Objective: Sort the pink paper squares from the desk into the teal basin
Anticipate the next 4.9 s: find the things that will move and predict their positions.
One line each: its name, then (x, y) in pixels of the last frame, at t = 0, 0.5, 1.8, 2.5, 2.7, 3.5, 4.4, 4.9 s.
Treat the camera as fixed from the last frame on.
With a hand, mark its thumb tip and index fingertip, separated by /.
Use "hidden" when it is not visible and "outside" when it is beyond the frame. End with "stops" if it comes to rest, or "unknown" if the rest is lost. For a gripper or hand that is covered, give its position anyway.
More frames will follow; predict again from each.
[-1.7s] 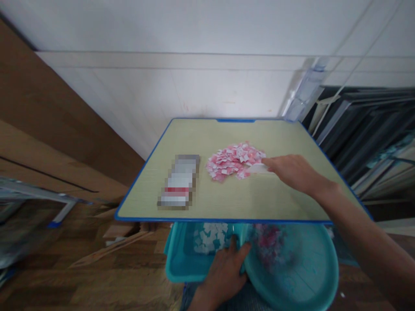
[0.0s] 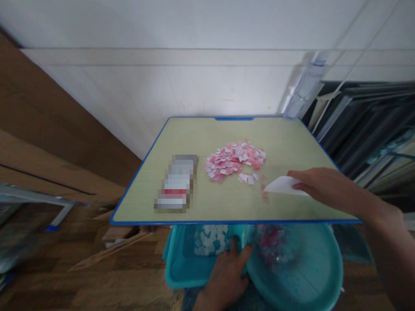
white scraper card: (284, 186) (280, 172) (280, 186) (258, 199) (266, 197) (296, 175) (292, 186) (294, 193)
small bunch of pink paper squares: (265, 192) (260, 199) (260, 199) (265, 206) (270, 207) (289, 211) stops
right hand: (295, 184)/(286, 180) (291, 175)/(287, 175) (294, 188)/(287, 183) (271, 196)/(261, 201) (277, 195)/(268, 205) (304, 171)/(294, 173) (298, 180)/(286, 177) (298, 187)/(286, 184)

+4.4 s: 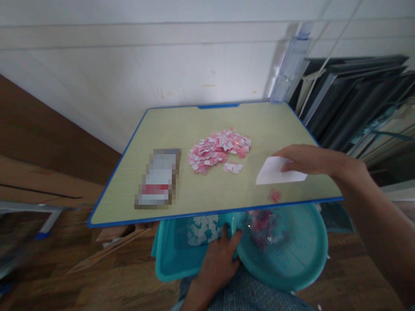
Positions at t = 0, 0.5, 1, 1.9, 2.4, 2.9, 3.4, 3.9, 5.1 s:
white scraper card: (278, 172) (279, 178) (280, 184) (279, 192) (279, 195) (254, 168) (252, 165) (252, 163) (267, 179)
right hand: (282, 165)/(272, 163) (282, 172)/(271, 170) (285, 175)/(271, 174) (289, 187)/(276, 183) (286, 189)/(278, 187) (268, 164)/(264, 166) (266, 161)/(260, 162) (268, 159)/(254, 157) (286, 178)/(270, 173)

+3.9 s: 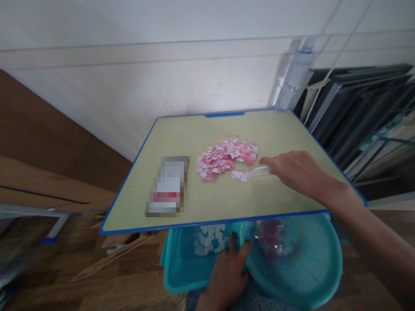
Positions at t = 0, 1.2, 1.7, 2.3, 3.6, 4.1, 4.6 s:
white scraper card: (260, 171) (277, 187) (270, 185) (261, 194) (297, 208) (261, 194) (262, 196)
white paper square: hidden (252, 189) (252, 189) (252, 189) (252, 189) (245, 196) (243, 201)
right hand: (276, 167)/(262, 165) (296, 187)/(279, 181) (287, 179)/(272, 177) (273, 189)/(259, 187) (310, 203)/(297, 203) (275, 189)/(265, 191) (277, 190)/(264, 192)

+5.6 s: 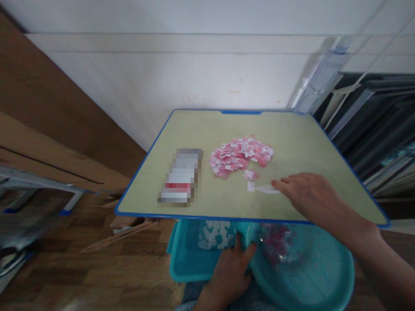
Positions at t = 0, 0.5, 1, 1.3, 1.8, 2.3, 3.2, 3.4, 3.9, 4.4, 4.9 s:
white scraper card: (268, 189) (277, 191) (278, 201) (263, 206) (269, 215) (260, 209) (256, 205) (244, 198) (262, 204) (244, 193) (248, 215)
white paper square: (251, 187) (259, 191) (258, 197) (246, 204) (241, 203) (241, 203) (241, 203) (241, 203) (241, 203) (237, 207) (233, 212)
right hand: (285, 193)/(272, 193) (297, 200)/(281, 197) (298, 200)/(281, 199) (285, 206)/(275, 210) (288, 215)/(283, 221) (270, 206)/(266, 214) (266, 202)/(263, 207) (258, 193)/(255, 199) (273, 202)/(266, 204) (259, 192)/(255, 194) (267, 215)/(260, 220)

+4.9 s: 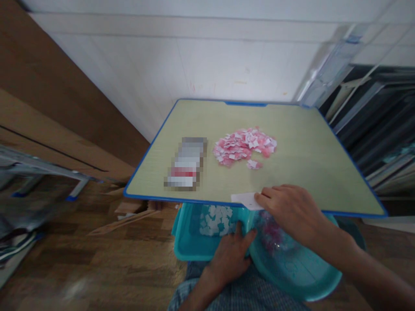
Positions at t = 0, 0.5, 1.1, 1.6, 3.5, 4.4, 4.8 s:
white scraper card: (250, 201) (265, 201) (244, 209) (239, 204) hidden (243, 193) (243, 199)
white paper square: (235, 198) (233, 201) (222, 203) hidden hidden hidden hidden
right hand: (268, 202)/(261, 206) (290, 200)/(278, 205) (262, 207)/(256, 212) (255, 201)/(250, 204) unknown

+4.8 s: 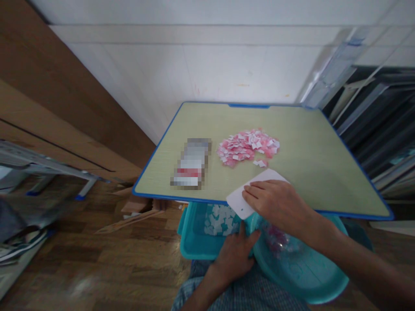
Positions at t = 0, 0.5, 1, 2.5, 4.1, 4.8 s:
white scraper card: (246, 198) (282, 165) (283, 171) (293, 184) hidden (243, 194)
small white paper square: hidden hidden hidden (272, 183) hidden (231, 192)
right hand: (253, 199)/(244, 197) (301, 166)/(283, 165) (300, 163)/(286, 166) (314, 181)/(297, 183) unknown

